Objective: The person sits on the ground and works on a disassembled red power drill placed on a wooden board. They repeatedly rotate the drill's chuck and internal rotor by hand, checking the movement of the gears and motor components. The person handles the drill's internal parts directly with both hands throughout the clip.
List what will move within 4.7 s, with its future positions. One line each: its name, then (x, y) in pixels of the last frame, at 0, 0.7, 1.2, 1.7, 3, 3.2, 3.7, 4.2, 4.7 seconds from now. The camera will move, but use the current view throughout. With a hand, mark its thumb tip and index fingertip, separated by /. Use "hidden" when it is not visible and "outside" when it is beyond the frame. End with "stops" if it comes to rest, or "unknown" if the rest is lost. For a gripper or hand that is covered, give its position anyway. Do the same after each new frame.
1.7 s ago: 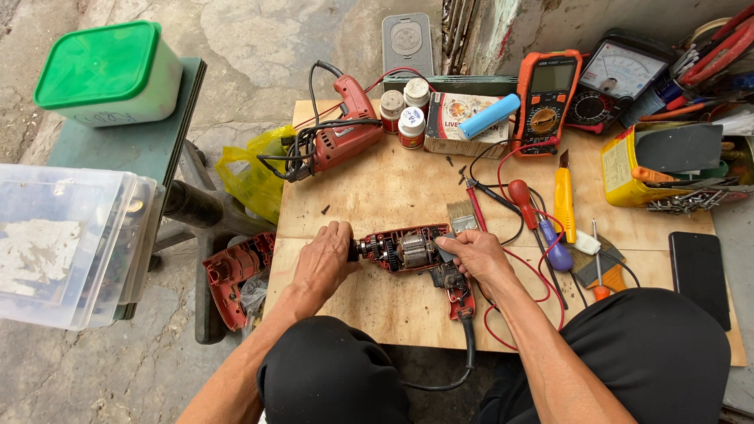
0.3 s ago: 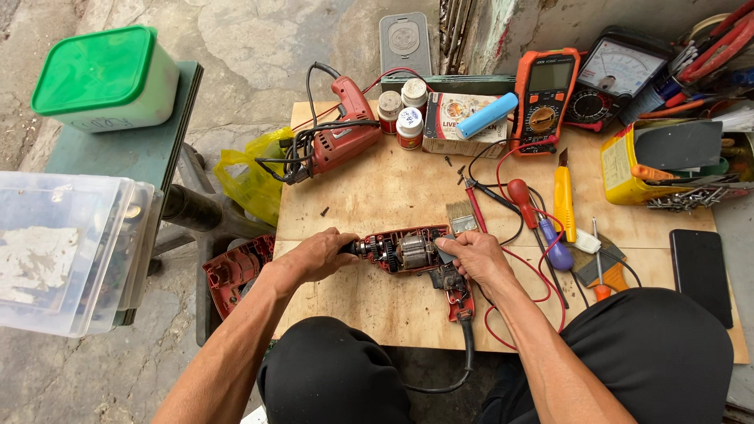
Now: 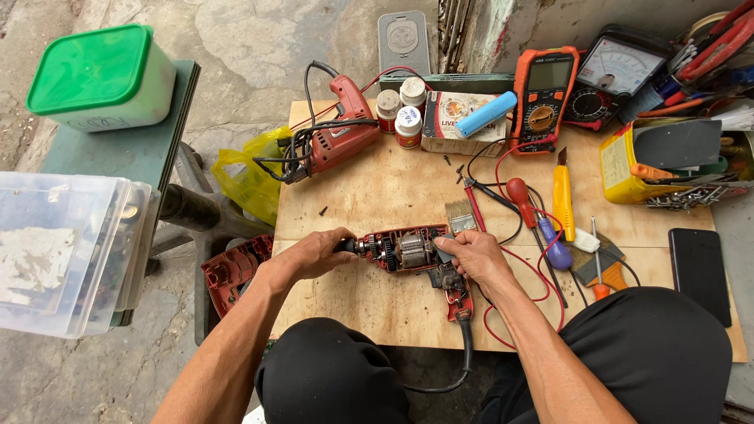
small gray piece of sandpaper: (444, 251) (445, 252) (444, 252) (444, 252) (446, 251) (442, 251) (469, 256) (459, 287) (452, 292)
left hand: (354, 260)/(354, 241) (356, 270)/(351, 245) (361, 252)/(356, 241) (358, 260)/(352, 244) (358, 260)/(355, 241) (352, 263)/(337, 245) (457, 328)/(446, 344) (458, 298)/(455, 287) (444, 302)/(445, 289)
right hand: (439, 239)/(451, 250) (440, 239)/(452, 250) (440, 240)/(451, 250) (440, 240)/(452, 250) (439, 238)/(452, 249) (438, 239)/(449, 249) (465, 250)/(469, 255) (477, 296)/(469, 286) (468, 300)/(460, 290)

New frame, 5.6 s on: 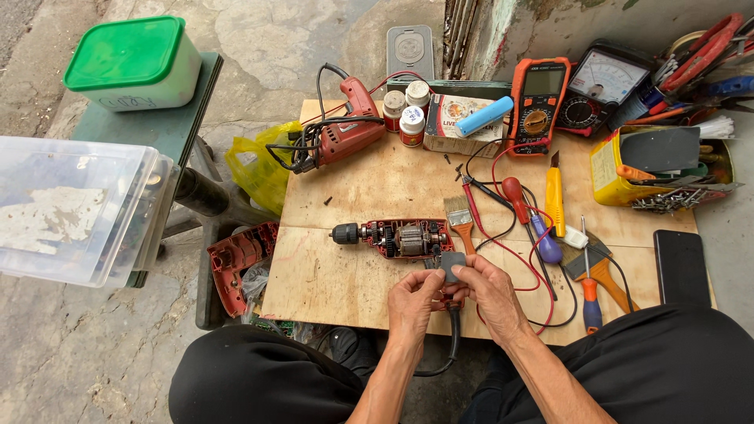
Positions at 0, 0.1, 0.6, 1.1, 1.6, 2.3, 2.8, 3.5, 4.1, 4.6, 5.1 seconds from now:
small gray piece of sandpaper: (452, 265) (455, 264) (444, 240) (445, 238) (443, 244) (442, 250) stops
left hand: (442, 270)/(441, 276) (444, 270)/(444, 275) (409, 280)/(408, 274) (451, 277)/(441, 246) (417, 270)/(411, 254) (397, 232)/(386, 258) (395, 238)/(385, 254) (391, 236)/(388, 253) (394, 237)/(389, 255) (389, 225)/(380, 254) (398, 224)/(386, 254)
right hand: (455, 271)/(451, 270) (452, 258)/(452, 266) (439, 230)/(445, 240) (440, 237)/(447, 241) (440, 237)/(444, 243) stops

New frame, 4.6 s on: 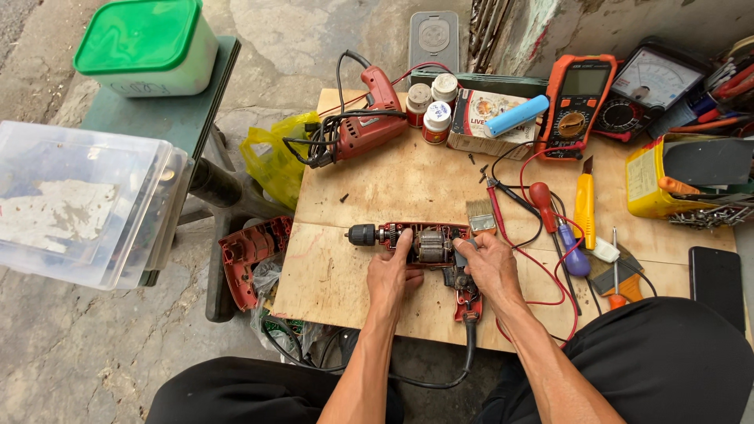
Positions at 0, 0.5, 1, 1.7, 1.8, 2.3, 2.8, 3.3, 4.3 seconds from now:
left hand: (409, 230)/(397, 257) (418, 229)/(402, 257) (415, 245)/(402, 257) (408, 228)/(398, 256) (409, 234)/(398, 257) (412, 244)/(400, 260) (415, 249)/(402, 259) (418, 253)/(401, 259) (403, 236)/(399, 260)

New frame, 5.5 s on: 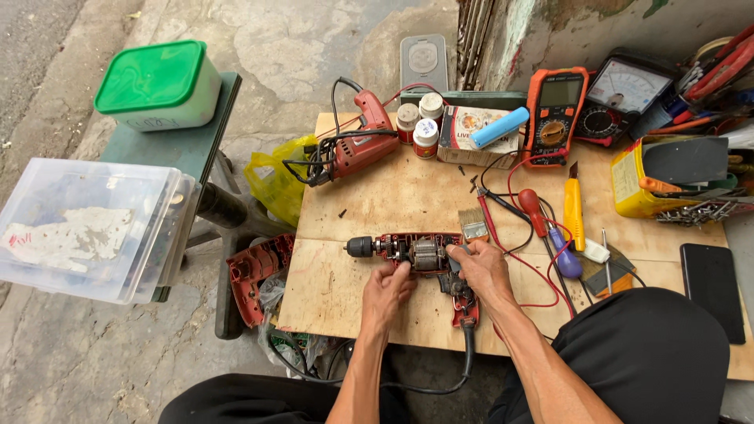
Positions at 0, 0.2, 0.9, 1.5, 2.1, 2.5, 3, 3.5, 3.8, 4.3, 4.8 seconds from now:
left hand: (411, 261)/(397, 272) (404, 243)/(398, 268) (407, 258)/(396, 271) (403, 238)/(396, 266) (408, 254)/(396, 270) (407, 239)/(397, 267) (407, 243)/(396, 269) (407, 254)/(397, 268) (401, 237)/(395, 265) (401, 248)/(393, 266) (410, 260)/(399, 271)

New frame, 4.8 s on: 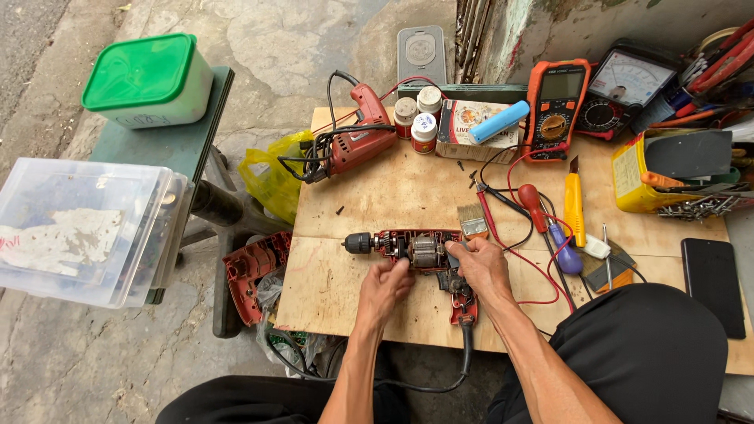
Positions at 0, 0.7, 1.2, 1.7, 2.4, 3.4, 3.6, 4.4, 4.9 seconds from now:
left hand: (409, 259)/(397, 270) (399, 235)/(393, 263) (398, 252)/(398, 268) (395, 244)/(398, 267) (400, 239)/(394, 266) (405, 245)/(394, 266) (397, 243)/(394, 265) (403, 254)/(399, 273) (404, 241)/(400, 270)
right hand: (445, 246)/(456, 258) (446, 249)/(455, 260) (461, 242)/(466, 252) (457, 245)/(462, 254) (451, 249)/(459, 260) stops

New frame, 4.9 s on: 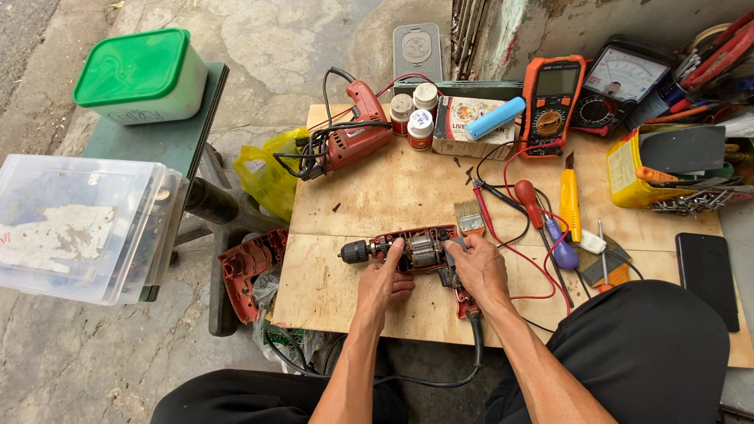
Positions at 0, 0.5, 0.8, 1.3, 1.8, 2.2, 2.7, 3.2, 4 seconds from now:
left hand: (401, 237)/(397, 266) (396, 232)/(383, 263) (391, 238)/(392, 267) (395, 236)/(393, 268) (400, 245)/(394, 268) (399, 242)/(394, 269) (410, 252)/(397, 268) (409, 267)/(397, 273) (403, 248)/(395, 266)

